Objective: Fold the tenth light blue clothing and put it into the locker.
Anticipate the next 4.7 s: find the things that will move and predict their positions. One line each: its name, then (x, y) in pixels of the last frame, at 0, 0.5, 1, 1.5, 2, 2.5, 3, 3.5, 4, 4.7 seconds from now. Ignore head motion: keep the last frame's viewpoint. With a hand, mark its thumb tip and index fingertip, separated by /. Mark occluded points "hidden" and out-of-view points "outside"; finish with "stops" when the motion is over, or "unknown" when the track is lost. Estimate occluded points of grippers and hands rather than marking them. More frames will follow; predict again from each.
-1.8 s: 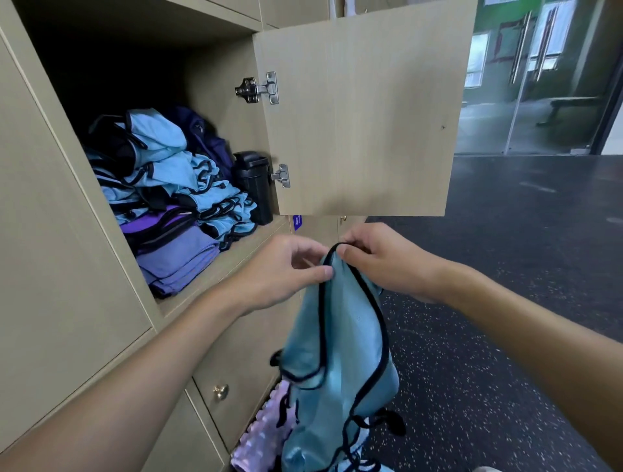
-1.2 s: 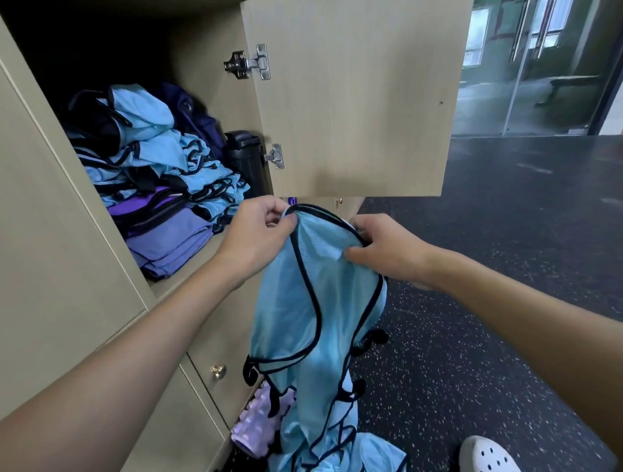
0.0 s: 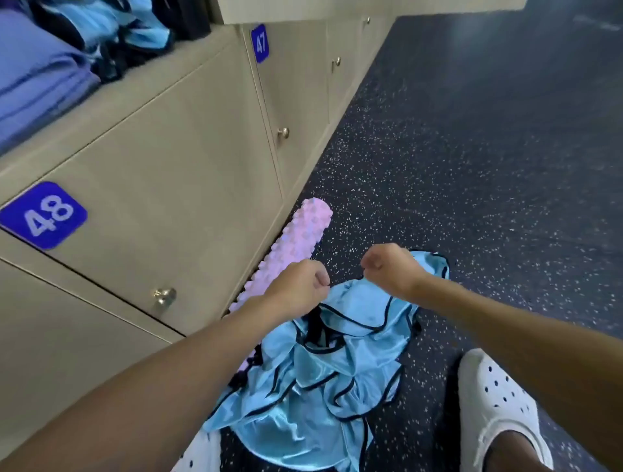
light blue vest with black trim: (370, 307) (372, 308) (341, 306) (314, 340) (244, 457) (315, 418) hidden outside hidden hidden
left hand: (325, 287)/(327, 287) (298, 359)/(300, 343) (316, 274)/(311, 276) unknown
right hand: (372, 269)/(365, 274) (315, 356)/(312, 359) (338, 274)/(335, 284) unknown

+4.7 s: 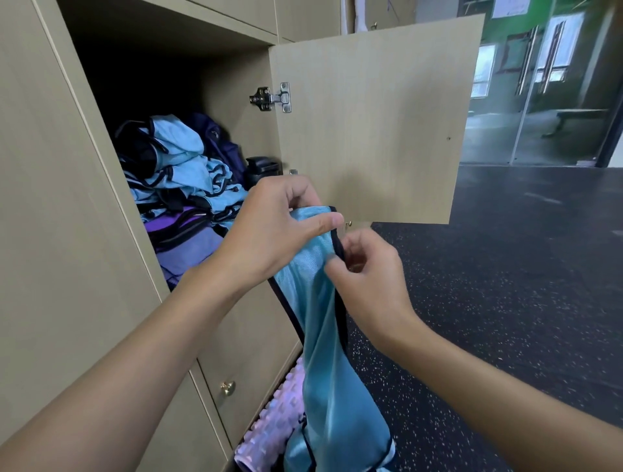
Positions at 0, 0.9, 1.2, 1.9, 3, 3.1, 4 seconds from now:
light blue vest with black trim: (333, 365) (348, 384) (345, 374) (322, 371) (340, 390) (339, 390) (348, 379)
left hand: (342, 217)/(313, 223) (341, 305)/(342, 270) (306, 284)/(282, 294) (310, 280)/(300, 289) (371, 296)/(360, 293) (368, 301)/(357, 289) (347, 287)/(346, 277)
right hand: (329, 259)/(332, 258) (329, 301)/(336, 306) (336, 305)/(339, 305) (350, 296)/(346, 289) (364, 276)/(354, 278) (371, 279)/(353, 279) (371, 250)/(374, 254)

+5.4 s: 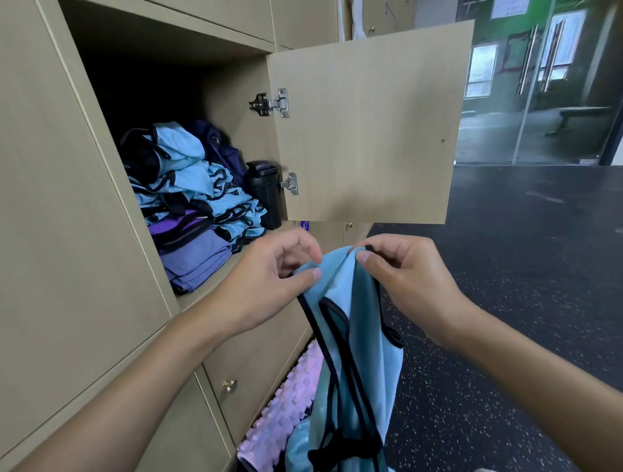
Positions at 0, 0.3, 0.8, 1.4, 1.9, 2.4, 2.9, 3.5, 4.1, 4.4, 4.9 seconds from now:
light blue vest with black trim: (350, 360) (356, 359) (371, 353) (376, 353) (370, 354) (380, 351) (354, 353) (331, 345) (331, 350) (345, 352) (342, 343)
left hand: (321, 271)/(320, 264) (321, 255)/(330, 263) (325, 266)/(316, 265) (326, 264)/(315, 269) (322, 247)/(307, 211) (341, 270)/(303, 206) (349, 300)/(314, 227) (308, 250)/(302, 242) (308, 250)/(304, 241) (330, 281)/(297, 226) (306, 257)/(284, 215)
right hand: (358, 254)/(346, 259) (352, 251)/(358, 256) (361, 236)/(369, 243) (364, 241)/(379, 249) (372, 235)/(389, 199) (372, 227)/(400, 189) (359, 252)/(370, 205) (351, 285)/(368, 222) (334, 284)/(357, 215) (333, 271)/(360, 212) (367, 263)/(405, 224)

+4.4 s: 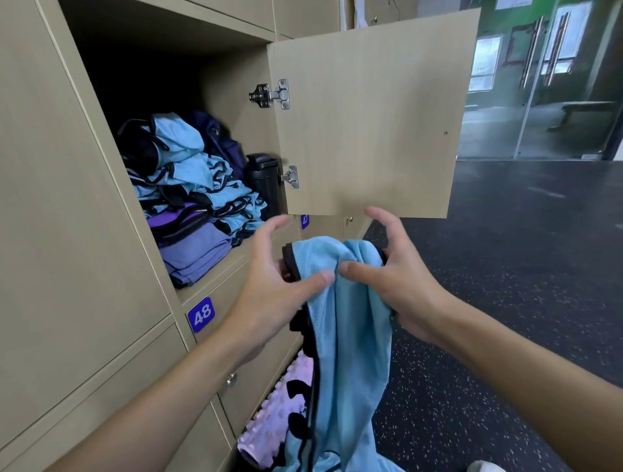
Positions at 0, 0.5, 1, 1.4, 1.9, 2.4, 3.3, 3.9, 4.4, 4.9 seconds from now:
light blue vest with black trim: (346, 346) (343, 337) (335, 315) (341, 351) (361, 326) (334, 325) (326, 324) (347, 325) (349, 315) (347, 349)
left hand: (332, 274)/(298, 219) (307, 251)/(284, 208) (292, 239)/(274, 208) (318, 250)/(310, 216) (341, 279)/(297, 208) (295, 243)/(278, 209) (292, 251)/(271, 214) (299, 272)/(293, 251) (295, 262)/(289, 267) (327, 267)/(311, 280)
right hand: (334, 265)/(362, 205) (369, 256)/(407, 217) (360, 262)/(399, 203) (322, 283)/(368, 204) (341, 252)/(390, 195) (397, 240)/(418, 209) (378, 255)/(399, 227) (375, 267)/(377, 242) (383, 252)/(394, 262) (350, 270)/(365, 278)

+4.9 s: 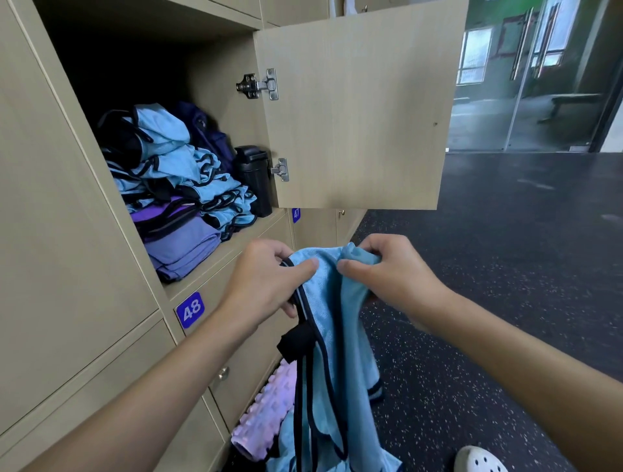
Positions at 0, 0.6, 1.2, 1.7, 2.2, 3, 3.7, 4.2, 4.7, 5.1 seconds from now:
light blue vest with black trim: (336, 341) (321, 305) (347, 302) (330, 314) (333, 306) (344, 304) (332, 293) (305, 228) (246, 171) (187, 118)
left hand: (316, 259)/(299, 272) (302, 260)/(311, 252) (348, 284)/(294, 213) (338, 295)/(300, 207) (328, 283)/(316, 264) (355, 309)/(342, 231) (332, 297)/(325, 234) (307, 237)/(284, 197) (256, 186)/(239, 148) (195, 137)/(160, 101)
right hand: (339, 262)/(353, 269) (339, 262)/(336, 235) (345, 237)/(370, 207) (330, 272)/(350, 207) (337, 258)/(339, 230) (334, 254)/(358, 203) (334, 310)/(325, 213) (302, 222)/(311, 192) (246, 167)/(255, 142) (193, 120)/(195, 102)

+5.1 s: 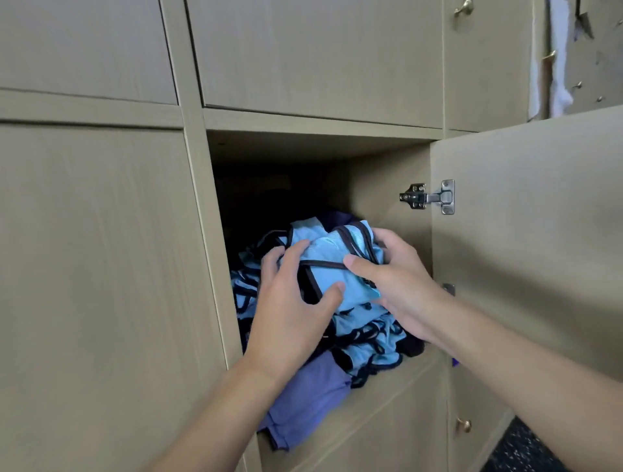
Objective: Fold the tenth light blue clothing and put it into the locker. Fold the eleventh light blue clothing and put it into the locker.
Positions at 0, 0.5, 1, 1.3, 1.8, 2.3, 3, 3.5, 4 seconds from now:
light blue vest with black trim: (336, 263) (266, 244) (247, 273) (247, 269) (250, 264) (256, 257) (255, 281) hidden hidden
left hand: (341, 281)/(312, 236) (272, 254)/(242, 229) (260, 289)/(230, 276) (252, 282)/(219, 270) (257, 280)/(223, 265) (278, 278)/(233, 254) outside outside outside
right hand: (343, 256)/(351, 233) (264, 242)/(277, 233) (258, 269)/(252, 246) (256, 274)/(254, 246) (264, 270)/(262, 236) (275, 274)/(274, 239) outside/(450, 432) outside outside

